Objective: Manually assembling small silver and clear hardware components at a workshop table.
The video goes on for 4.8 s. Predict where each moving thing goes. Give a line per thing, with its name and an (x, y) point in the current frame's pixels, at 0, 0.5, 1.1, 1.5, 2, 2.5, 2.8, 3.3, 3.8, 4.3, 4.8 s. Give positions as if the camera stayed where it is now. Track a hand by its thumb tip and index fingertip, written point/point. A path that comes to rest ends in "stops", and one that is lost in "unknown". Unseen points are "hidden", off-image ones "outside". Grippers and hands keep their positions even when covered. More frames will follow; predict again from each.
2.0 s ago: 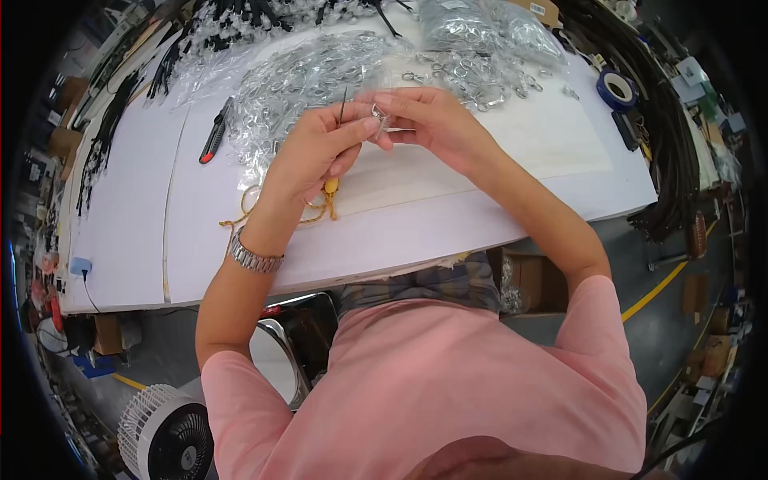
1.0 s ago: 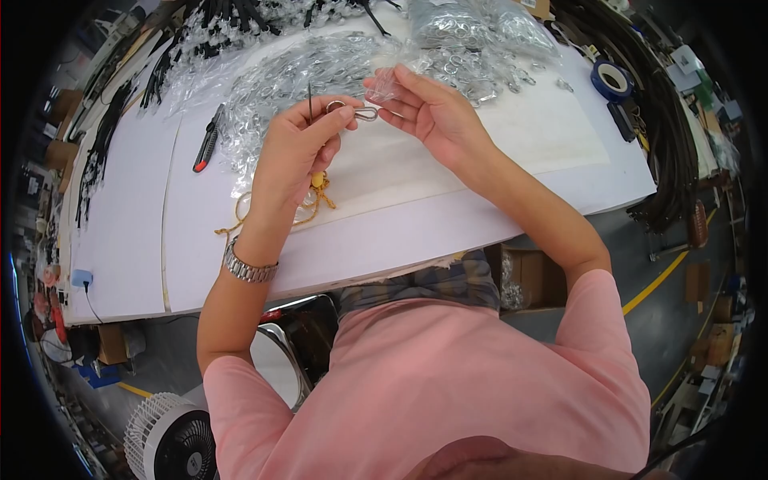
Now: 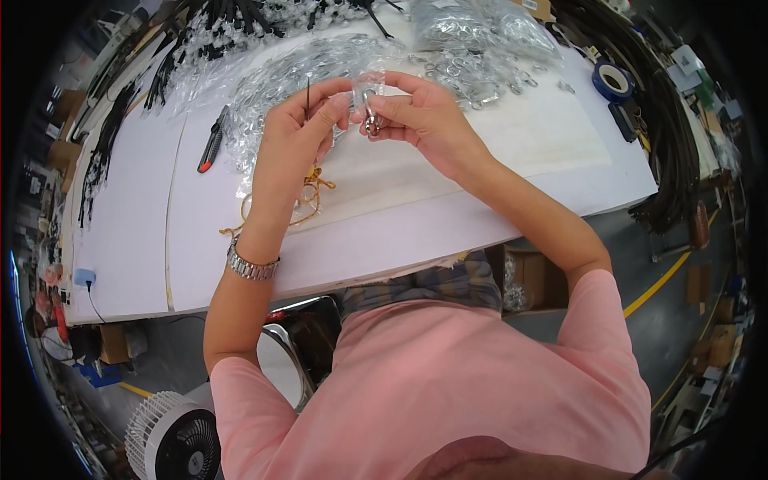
yellow-handled awl with cord: (307, 118) (318, 148) (312, 149) (338, 149) (300, 121) (301, 120) (305, 127) (306, 124) (319, 127) (340, 122) (330, 141)
silver swivel snap hook: (371, 116) (367, 133) (364, 114) (368, 111) hidden hidden hidden hidden hidden hidden hidden
small clear plastic bag: (368, 91) (328, 103) (337, 99) (360, 109) hidden hidden hidden hidden hidden hidden hidden
silver swivel snap hook: hidden hidden hidden hidden hidden (351, 131) (368, 117) (358, 131) (374, 138) (366, 102) (367, 100)
small clear plastic bag: hidden hidden hidden hidden hidden hidden (370, 123) (351, 134) (361, 138) (359, 102) (356, 99)
left hand: (341, 94)/(349, 87) (360, 109)/(358, 111) (333, 106)/(345, 101) (368, 123)/(388, 101) (324, 93)/(336, 87) (315, 88)/(332, 92) (324, 95)/(321, 84) (342, 105)/(325, 130) (354, 118)/(352, 121) (367, 108)/(371, 104) (368, 113)/(371, 102)
right hand: (382, 89)/(368, 83) (371, 109)/(360, 135) (374, 113)/(367, 127) (374, 114)/(364, 122) (468, 55)/(450, 55) (356, 138)/(359, 125) (363, 101)/(364, 114) (360, 129)/(360, 135) (363, 138)/(362, 145) (368, 87)/(357, 99) (368, 86)/(356, 97)

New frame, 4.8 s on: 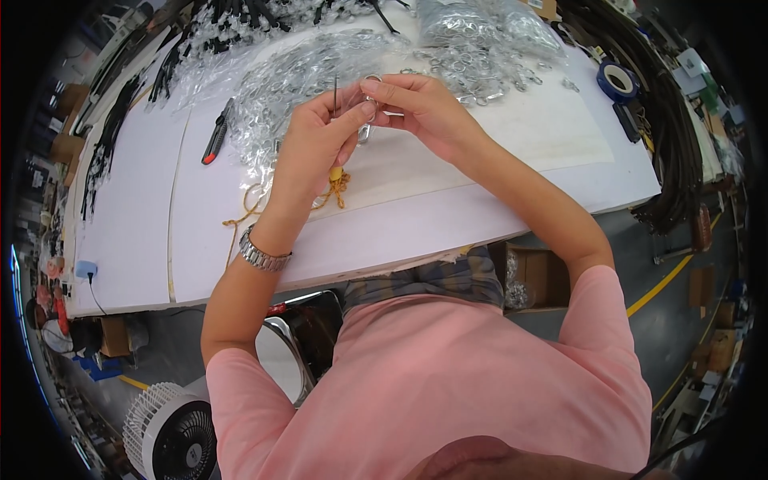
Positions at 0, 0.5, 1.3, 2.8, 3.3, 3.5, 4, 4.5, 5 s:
yellow-handled awl with cord: (335, 134) (333, 137) (317, 120) (299, 119) (332, 142) (324, 133) (306, 116) (304, 110) (310, 116)
silver swivel snap hook: (372, 94) (371, 102) (366, 90) (380, 115) (369, 106) (365, 99) hidden hidden hidden
small clear plastic bag: (361, 92) (364, 89) (375, 79) (350, 99) (363, 106) (362, 103) hidden hidden hidden
silver swivel snap hook: hidden hidden hidden hidden hidden hidden hidden (374, 119) (370, 98)
left hand: (372, 106)/(376, 96) (372, 110)/(374, 111) (355, 92)/(355, 83) (328, 91)/(347, 85) (363, 113)/(380, 93) (355, 108)/(367, 86) (320, 81)/(339, 80) (331, 88)/(337, 85) (345, 96)/(341, 119)
right hand: (373, 80)/(361, 91) (384, 75)/(366, 90) (397, 65)/(373, 73) (373, 105)/(363, 115) (377, 100)/(368, 105) (374, 100)/(366, 107) (398, 113)/(389, 105) (385, 122)/(387, 115) (375, 98)/(371, 99)

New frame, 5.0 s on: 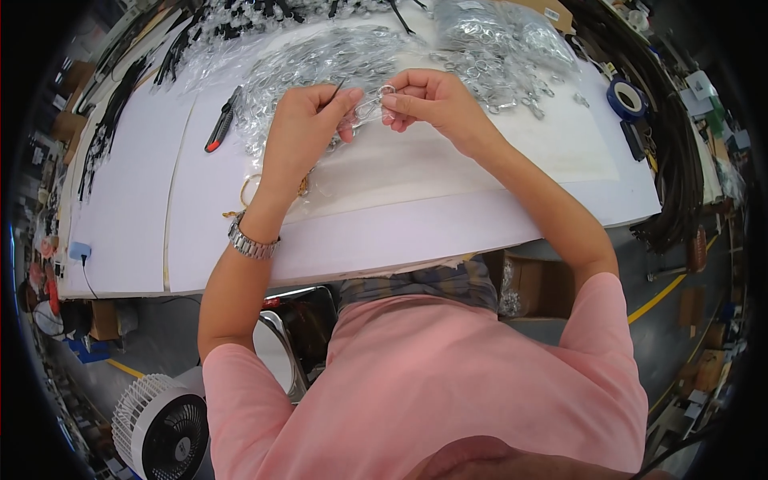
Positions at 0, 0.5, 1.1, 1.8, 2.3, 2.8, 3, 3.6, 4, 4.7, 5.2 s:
yellow-handled awl with cord: (320, 110) (346, 145) (347, 132) (327, 124) (330, 115) (322, 120) (334, 125) (335, 109) (346, 128) (372, 115) (318, 104)
silver swivel snap hook: (383, 97) (398, 102) (386, 107) (367, 103) (382, 93) (394, 101) (383, 126) (374, 117) (386, 106) (388, 110) hidden
small clear plastic bag: (367, 109) (393, 111) (383, 92) (395, 85) (393, 87) (397, 78) (376, 100) (362, 106) (374, 98) (386, 106) hidden
left hand: (358, 93)/(351, 116) (386, 112)/(388, 121) (388, 115)/(390, 115) (367, 94)/(371, 96) (372, 89)/(368, 94) (367, 88)/(369, 105) (375, 96)/(381, 105) (364, 95)/(369, 96) (365, 105)/(382, 112) (375, 110)/(390, 92) (334, 71)/(349, 75)
right hand: (389, 98)/(384, 98) (403, 77)/(405, 92) (400, 82)/(381, 92) (419, 73)/(401, 76) (414, 78)/(390, 80) (405, 84)/(389, 83) (385, 102)/(364, 99) (381, 123)/(382, 123) (397, 109)/(393, 131) (391, 118)/(386, 134) (376, 121)/(369, 98)

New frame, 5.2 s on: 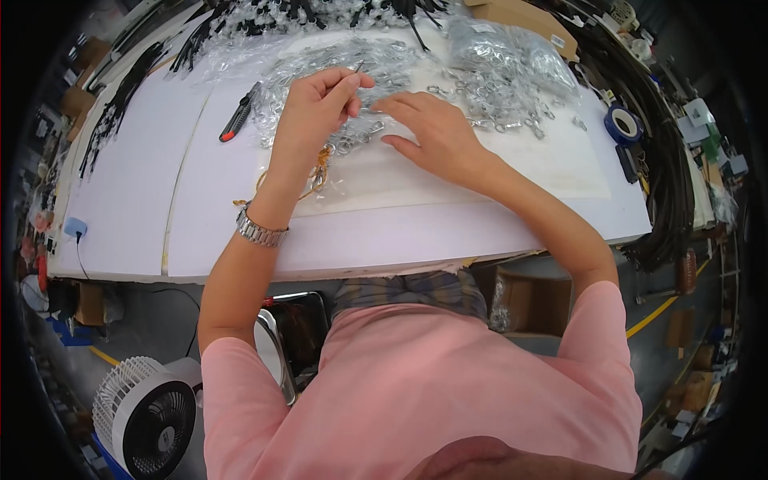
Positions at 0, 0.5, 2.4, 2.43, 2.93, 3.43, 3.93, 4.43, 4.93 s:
yellow-handled awl with cord: (340, 106) (353, 117) (371, 121) (374, 125) (369, 137) (349, 119) (353, 116) (347, 117) (353, 109)
silver swivel snap hook: hidden (391, 110) (423, 93) (419, 99) (409, 112) (382, 100) (399, 98) (405, 113) (387, 118)
small clear plastic bag: hidden (395, 130) (418, 98) (412, 105) (404, 99) (417, 92) (409, 93) (403, 89) (377, 109)
left hand: (359, 77)/(372, 83) (384, 104)/(378, 94) (404, 112)/(400, 112) (407, 113)/(403, 114) (412, 125)/(411, 129) (385, 97)/(389, 98) (392, 98)/(390, 88) (384, 89)/(392, 88) (391, 99)/(386, 106)
right hand: (392, 129)/(388, 106) (401, 121)/(394, 126) (430, 78)/(402, 87) (426, 78)/(397, 87) (435, 76)/(401, 86) (443, 78)/(417, 82) (433, 84)/(408, 88) (422, 94)/(405, 86) (389, 117)/(382, 124)

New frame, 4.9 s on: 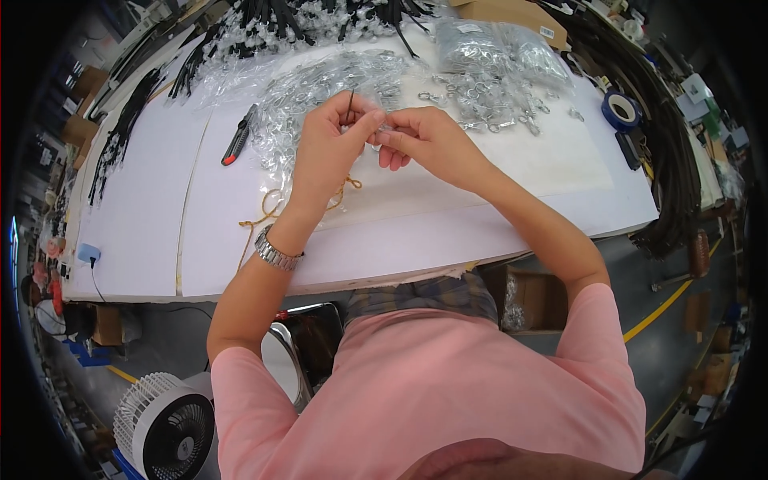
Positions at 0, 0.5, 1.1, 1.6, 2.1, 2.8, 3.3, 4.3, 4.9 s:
yellow-handled awl with cord: (347, 125) (354, 141) (335, 150) (341, 139) (347, 127) (330, 116) (337, 115) (345, 124) (346, 127)
silver swivel snap hook: (382, 131) (393, 151) (387, 138) (393, 132) hidden hidden hidden hidden hidden
small clear plastic bag: (371, 122) (369, 127) (362, 118) (390, 127) hidden hidden hidden hidden hidden
silver swivel snap hook: hidden hidden hidden hidden hidden hidden hidden (397, 112) (403, 136)
left hand: (383, 111)/(380, 118) (387, 128)/(385, 130) (357, 119)/(373, 106) (385, 130)/(396, 114) (370, 108)/(383, 109) (355, 101)/(365, 106) (365, 111)/(368, 103) (379, 114)/(374, 136) (382, 110)/(377, 120)
right hand: (383, 130)/(378, 137) (403, 140)/(389, 159) (404, 127)/(399, 143) (401, 138)/(390, 146) (435, 118)/(424, 106) (381, 133)/(385, 121) (398, 134)/(401, 124) (400, 111)/(394, 112) (396, 131)/(392, 142)

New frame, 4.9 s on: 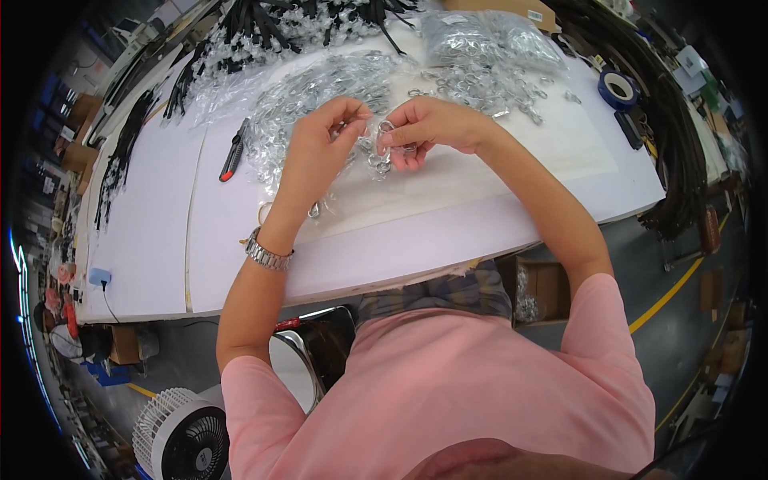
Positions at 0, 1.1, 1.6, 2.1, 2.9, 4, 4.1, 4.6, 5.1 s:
yellow-handled awl with cord: (334, 134) (341, 145) (325, 136) (328, 153) hidden (352, 136) (364, 141) (350, 141) (320, 140)
silver swivel snap hook: (391, 137) (377, 109) (379, 136) (356, 137) (370, 135) hidden hidden hidden hidden
small clear plastic bag: (376, 133) (368, 109) (368, 118) (337, 122) (367, 131) hidden hidden hidden hidden
silver swivel snap hook: hidden hidden hidden hidden hidden (397, 134) (403, 132) (401, 141) (379, 115)
small clear plastic bag: hidden hidden hidden hidden hidden (393, 140) (402, 144) (396, 141) (364, 117)
left hand: (367, 114)/(363, 124) (373, 118)/(374, 120) (361, 106)/(364, 115) (347, 119)/(351, 116) (364, 137)/(376, 122) (375, 130)/(373, 103) (393, 138)/(387, 104) (383, 135)/(371, 132) (346, 105)/(356, 110)
right hand: (384, 134)/(382, 145) (386, 98)/(368, 106) (376, 115)/(367, 135) (370, 140)/(373, 142) (376, 136)/(376, 154) (407, 142)/(408, 140) (403, 135)/(404, 139) (397, 126)/(396, 137) (391, 107)/(389, 105)

